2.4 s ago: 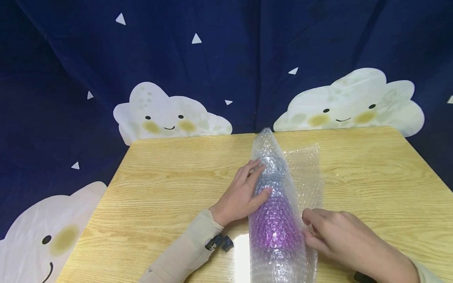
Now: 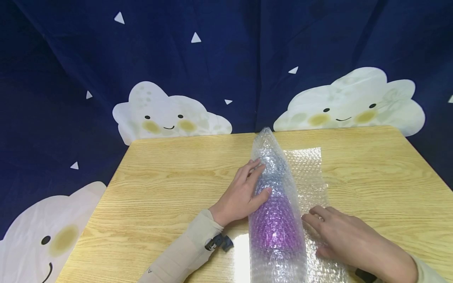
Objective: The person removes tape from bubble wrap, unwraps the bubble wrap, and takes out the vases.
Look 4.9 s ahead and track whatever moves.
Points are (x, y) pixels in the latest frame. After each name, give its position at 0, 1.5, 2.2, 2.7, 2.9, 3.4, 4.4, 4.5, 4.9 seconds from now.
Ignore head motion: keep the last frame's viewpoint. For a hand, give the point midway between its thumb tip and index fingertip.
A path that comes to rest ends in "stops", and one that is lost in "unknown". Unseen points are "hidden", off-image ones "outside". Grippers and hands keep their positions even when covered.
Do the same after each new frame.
right hand: (311, 239) (315, 250) stops

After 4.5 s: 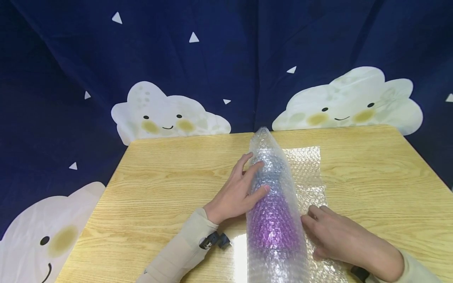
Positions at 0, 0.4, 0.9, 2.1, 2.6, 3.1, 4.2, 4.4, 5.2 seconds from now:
left hand: (267, 174) (275, 179) (282, 187) (277, 189) (271, 190) unknown

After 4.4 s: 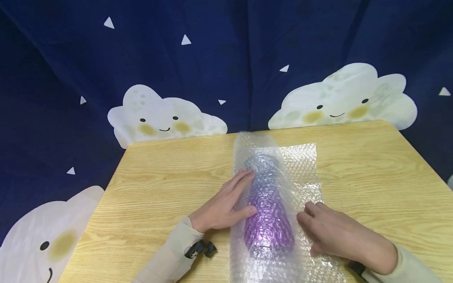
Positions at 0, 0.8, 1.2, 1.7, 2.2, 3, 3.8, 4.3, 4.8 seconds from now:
clear bubble wrap sheet: (276, 211) (273, 210) (271, 210) (271, 209) (270, 210) stops
left hand: (257, 189) (248, 188) (247, 190) (247, 192) (244, 191) (241, 191) stops

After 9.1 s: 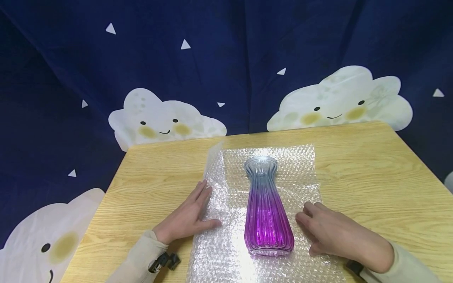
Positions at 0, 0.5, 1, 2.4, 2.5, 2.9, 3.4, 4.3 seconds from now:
left hand: (217, 204) (215, 203) (214, 203) (219, 207) (218, 207) (216, 206) (209, 205) (200, 203)

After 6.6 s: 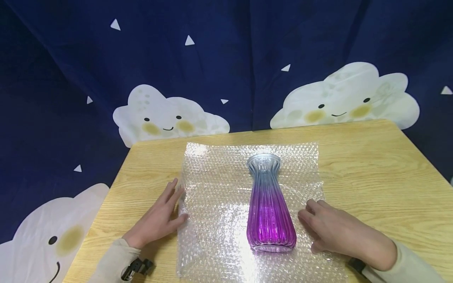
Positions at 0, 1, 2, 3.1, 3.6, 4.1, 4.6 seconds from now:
left hand: (187, 201) (183, 204) (183, 203) (195, 194) (213, 190) (229, 190) (239, 191)

